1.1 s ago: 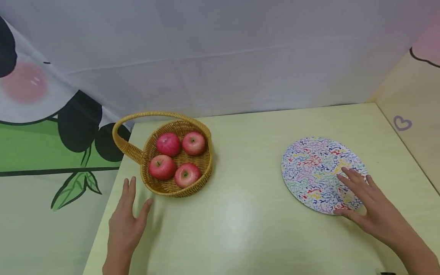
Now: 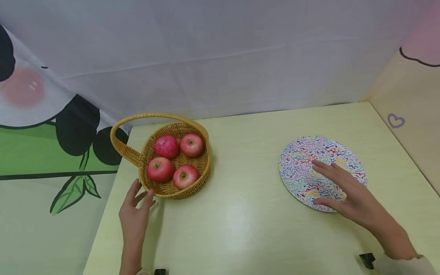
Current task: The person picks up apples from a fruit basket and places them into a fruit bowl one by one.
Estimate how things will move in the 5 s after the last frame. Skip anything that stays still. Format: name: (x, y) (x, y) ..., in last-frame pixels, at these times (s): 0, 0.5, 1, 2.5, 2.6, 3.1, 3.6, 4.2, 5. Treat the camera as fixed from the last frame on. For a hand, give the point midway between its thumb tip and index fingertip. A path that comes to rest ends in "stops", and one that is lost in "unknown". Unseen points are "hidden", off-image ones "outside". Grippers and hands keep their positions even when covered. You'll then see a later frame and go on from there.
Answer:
right hand: (309, 186) (298, 182) (285, 178) (228, 179) (224, 179) (205, 180) (192, 180) (177, 177) (176, 175)

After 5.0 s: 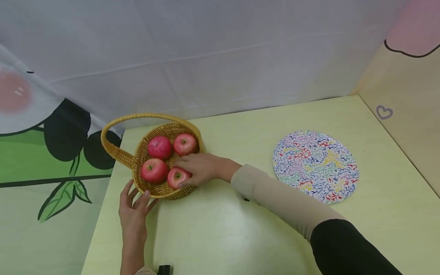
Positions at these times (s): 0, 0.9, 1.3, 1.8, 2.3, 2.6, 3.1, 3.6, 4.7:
right hand: (170, 176) (169, 175) (167, 179) (166, 180) (166, 180) (164, 180) (162, 180) (163, 176) (165, 170)

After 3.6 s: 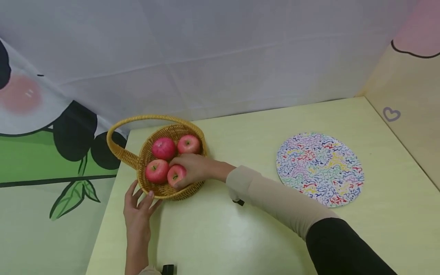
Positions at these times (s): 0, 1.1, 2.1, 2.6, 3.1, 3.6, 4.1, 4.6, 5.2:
red apple: (178, 176) (182, 172) (196, 172) (205, 173) (220, 169) (238, 162) (261, 152) (280, 146) (298, 144)
right hand: (167, 177) (169, 171) (185, 171) (194, 173) (210, 167) (229, 159) (253, 148) (273, 140) (292, 138)

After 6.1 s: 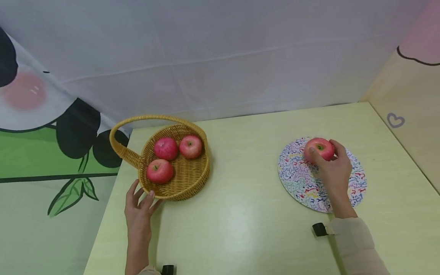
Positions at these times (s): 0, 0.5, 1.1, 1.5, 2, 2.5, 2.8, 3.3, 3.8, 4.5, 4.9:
right hand: (315, 144) (320, 145) (319, 147) (321, 147) (325, 142) (316, 141) (305, 142) (278, 148) (248, 156) (204, 164) (181, 167)

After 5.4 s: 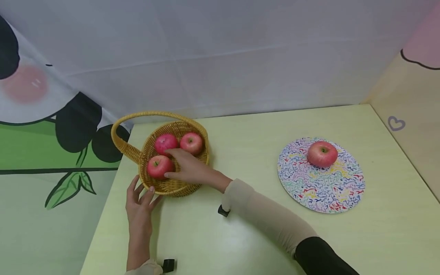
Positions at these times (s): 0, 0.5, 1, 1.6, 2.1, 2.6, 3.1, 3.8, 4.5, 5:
red apple: (160, 167) (159, 167) (158, 167) (158, 167) (158, 167) (158, 167) (159, 161) (166, 160) (172, 162) (178, 163)
right hand: (160, 163) (152, 161) (152, 166) (151, 166) (151, 166) (152, 165) (152, 160) (159, 158) (164, 162) (170, 162)

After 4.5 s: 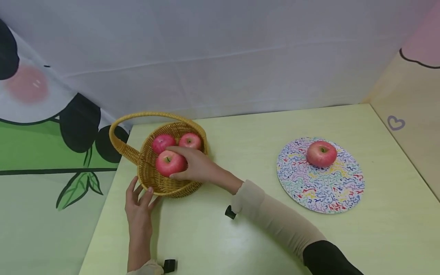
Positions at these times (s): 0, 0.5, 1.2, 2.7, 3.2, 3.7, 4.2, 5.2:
red apple: (170, 163) (177, 163) (189, 168) (241, 165) (256, 163) (274, 163) (290, 165) (297, 167)
right hand: (163, 162) (168, 163) (184, 168) (235, 165) (250, 164) (268, 163) (281, 164) (290, 166)

